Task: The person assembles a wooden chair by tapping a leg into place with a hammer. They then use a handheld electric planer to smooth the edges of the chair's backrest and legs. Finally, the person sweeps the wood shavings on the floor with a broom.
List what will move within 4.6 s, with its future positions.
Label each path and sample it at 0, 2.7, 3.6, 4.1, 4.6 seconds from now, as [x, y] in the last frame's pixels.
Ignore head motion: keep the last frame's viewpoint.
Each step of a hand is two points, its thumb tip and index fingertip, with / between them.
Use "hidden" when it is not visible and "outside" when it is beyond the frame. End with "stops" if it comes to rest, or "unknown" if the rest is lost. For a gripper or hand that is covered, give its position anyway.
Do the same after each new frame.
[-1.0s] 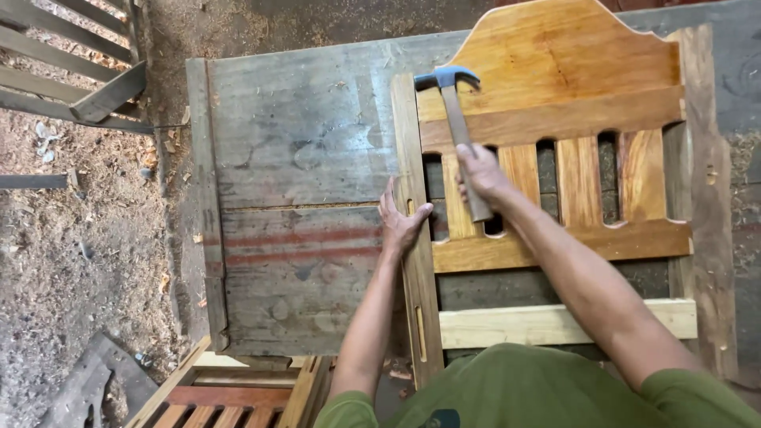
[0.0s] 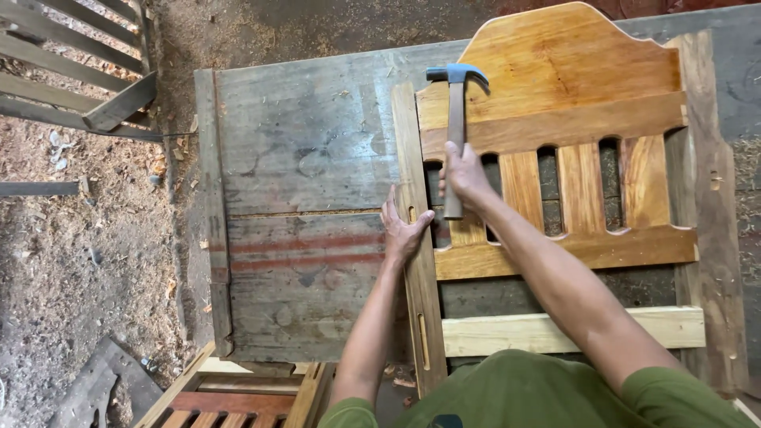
claw hammer: [455, 121] outside stops
left hand: [435, 215]/[393, 184] [573, 393]/[546, 384] [700, 394]/[666, 394] unknown
right hand: [447, 141]/[446, 155] outside outside outside outside

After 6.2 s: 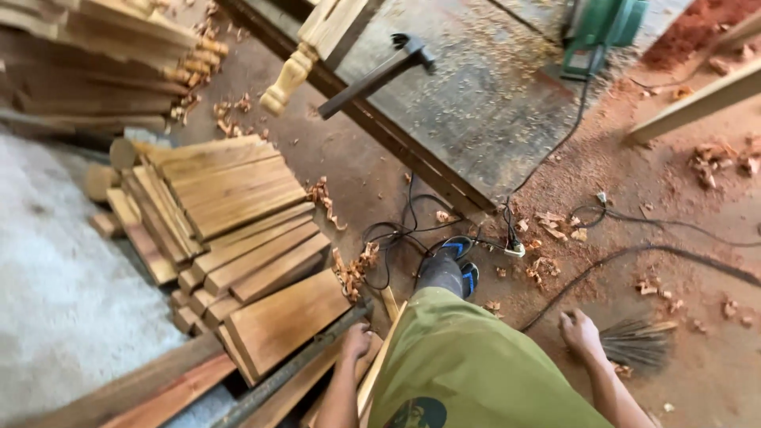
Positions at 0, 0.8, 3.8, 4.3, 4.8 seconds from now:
short flat wooden block: [525, 366] [525, 366] [528, 349] [565, 327] [569, 311]
left hand: [373, 329]/[374, 325] [393, 206]/[399, 199] unknown
right hand: [558, 311]/[564, 320] [455, 376]/[448, 374] [537, 357]/[532, 351] [563, 327]/[590, 342] [558, 309]/[608, 341]

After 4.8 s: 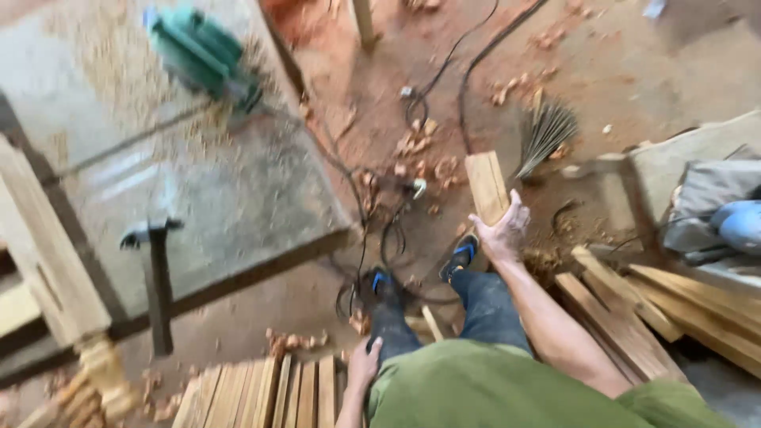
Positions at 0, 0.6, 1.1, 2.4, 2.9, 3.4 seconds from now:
short flat wooden block: [486, 188] [516, 126] stops
left hand: [379, 338]/[372, 333] [457, 212]/[453, 228] [550, 58]/[541, 64] unknown
right hand: [469, 217]/[516, 192] [613, 230]/[608, 224] [700, 107]/[693, 109] outside outside outside

